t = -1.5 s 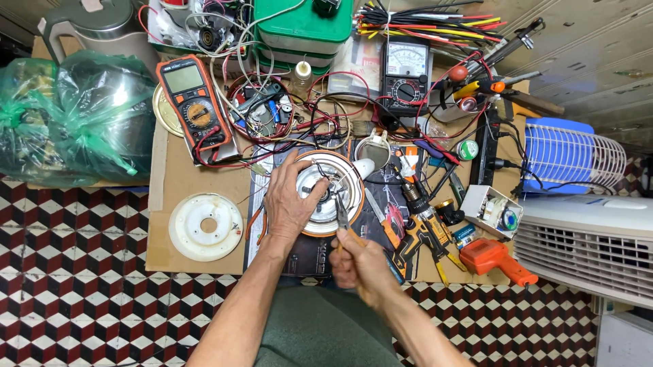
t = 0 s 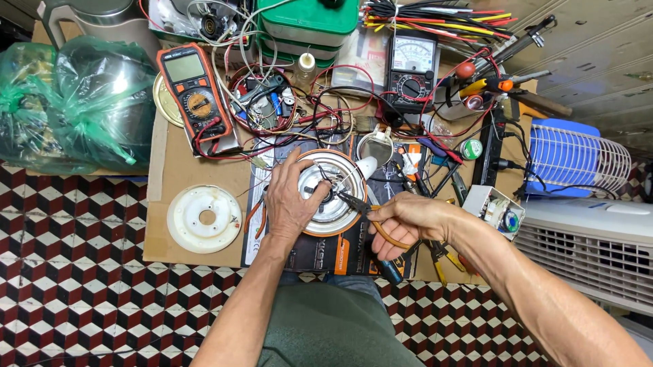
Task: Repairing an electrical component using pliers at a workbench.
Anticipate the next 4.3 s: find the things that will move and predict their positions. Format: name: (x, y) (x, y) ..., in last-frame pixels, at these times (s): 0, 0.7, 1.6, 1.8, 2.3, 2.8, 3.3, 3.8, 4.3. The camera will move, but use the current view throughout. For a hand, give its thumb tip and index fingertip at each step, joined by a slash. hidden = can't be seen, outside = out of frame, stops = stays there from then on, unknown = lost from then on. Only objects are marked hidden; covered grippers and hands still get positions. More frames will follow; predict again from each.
orange-handled pliers: (367, 210) (363, 214) (336, 227) (338, 226) (356, 219) (362, 217) (364, 211) (364, 214) (350, 224)
right hand: (372, 214)/(374, 232) (360, 228)/(381, 236) (328, 230)/(324, 247) (332, 230)/(322, 247) (361, 224)/(350, 249) (370, 221)/(363, 238) (372, 217)/(370, 235) (363, 220)/(371, 237) (344, 232)/(358, 257)

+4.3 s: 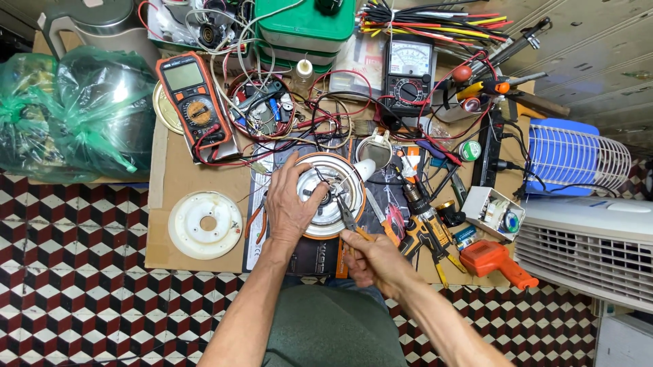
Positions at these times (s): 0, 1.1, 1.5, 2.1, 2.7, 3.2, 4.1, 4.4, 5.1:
orange-handled pliers: (350, 223) (354, 227) (363, 216) (366, 215) (364, 219) (343, 228) (358, 222) (363, 218) (353, 226)
right hand: (344, 231)/(358, 256) (357, 233)/(347, 247) (370, 221)/(365, 239) (372, 219)/(370, 238) (360, 237)/(374, 243) (330, 239)/(339, 254) (364, 226)/(357, 243) (368, 223)/(367, 240) (344, 236)/(357, 252)

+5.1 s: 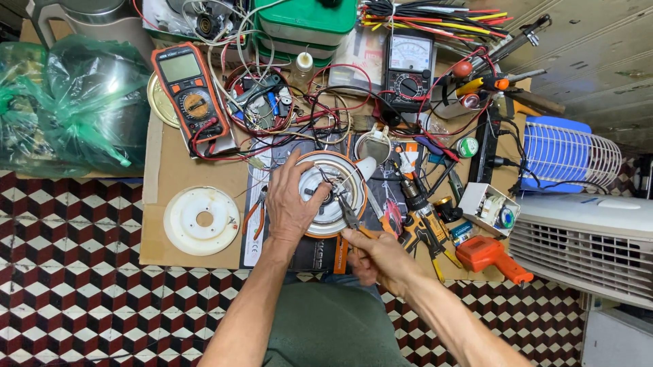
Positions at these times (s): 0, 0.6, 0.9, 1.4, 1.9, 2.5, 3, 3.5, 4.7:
orange-handled pliers: (353, 222) (339, 228) (356, 218) (363, 215) (353, 221) (336, 229) (362, 217) (367, 214) (336, 226)
right hand: (344, 232)/(358, 249) (339, 231)/(325, 245) (364, 220)/(353, 239) (362, 221)/(370, 236) (341, 239)/(355, 250) (323, 233)/(317, 248) (369, 221)/(364, 240) (370, 220)/(370, 237) (326, 232)/(322, 245)

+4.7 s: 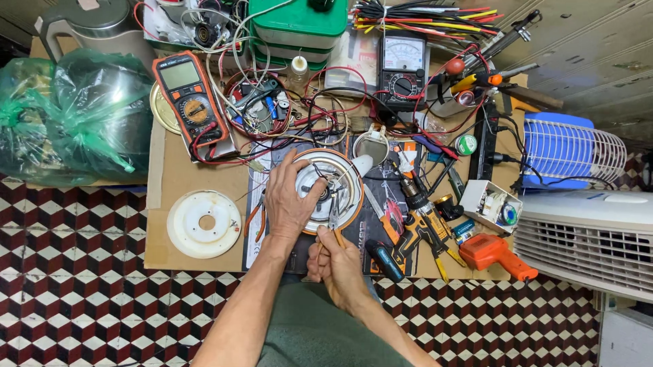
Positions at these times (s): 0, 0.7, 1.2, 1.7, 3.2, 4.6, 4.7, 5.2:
orange-handled pliers: (334, 223) (361, 213) (352, 219) (337, 225) (357, 219) (365, 215) stops
left hand: (323, 182)/(305, 163) (325, 183)/(307, 163) (326, 182)/(308, 162) (326, 182)/(306, 161) (325, 181)/(308, 160) (329, 186)/(309, 161) (325, 187)/(308, 164) (335, 205)/(319, 182)
right hand: (324, 229)/(321, 243) (368, 216)/(363, 234) (342, 233)/(355, 247) (332, 229)/(322, 244) (361, 224)/(352, 239) (373, 222)/(367, 237) stops

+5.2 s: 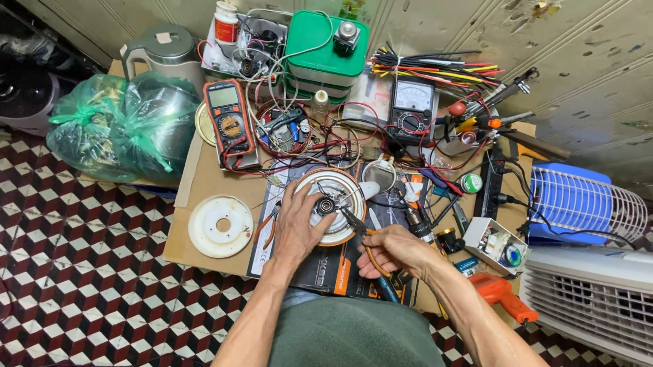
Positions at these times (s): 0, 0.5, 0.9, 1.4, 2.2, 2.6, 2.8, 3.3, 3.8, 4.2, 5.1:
orange-handled pliers: (361, 229) (360, 229) (360, 229) (360, 228) (359, 230) (347, 236) (348, 235) (355, 233) (356, 231) (356, 233) (340, 235)
right hand: (367, 238)/(363, 252) (365, 237)/(361, 251) (367, 236)/(362, 250) (366, 230)/(363, 246) (359, 245)/(366, 252) (343, 247)/(343, 264) (352, 240)/(343, 255) (360, 239)/(355, 255) (362, 235)/(356, 252) (361, 237)/(359, 254) (333, 245)/(343, 263)

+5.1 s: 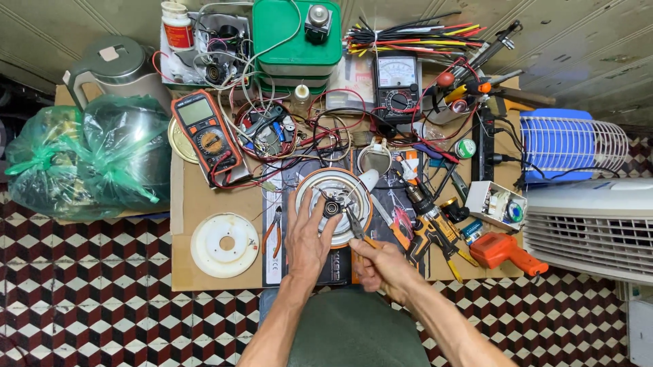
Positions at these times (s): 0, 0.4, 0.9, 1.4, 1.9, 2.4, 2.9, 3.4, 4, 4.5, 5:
orange-handled pliers: (357, 230) (344, 238) (360, 231) (370, 224) (369, 221) (353, 232) (341, 236) (360, 224) (368, 218) (366, 223) (343, 234)
right hand: (352, 242)/(366, 258) (336, 242)/(329, 255) (363, 237)/(355, 256) (376, 226)/(377, 245) (371, 228)/(381, 239) (345, 241)/(356, 264) (340, 239)/(327, 252) (368, 228)/(362, 250) (372, 218)/(382, 244) (363, 244)/(382, 250) (328, 242)/(329, 257)

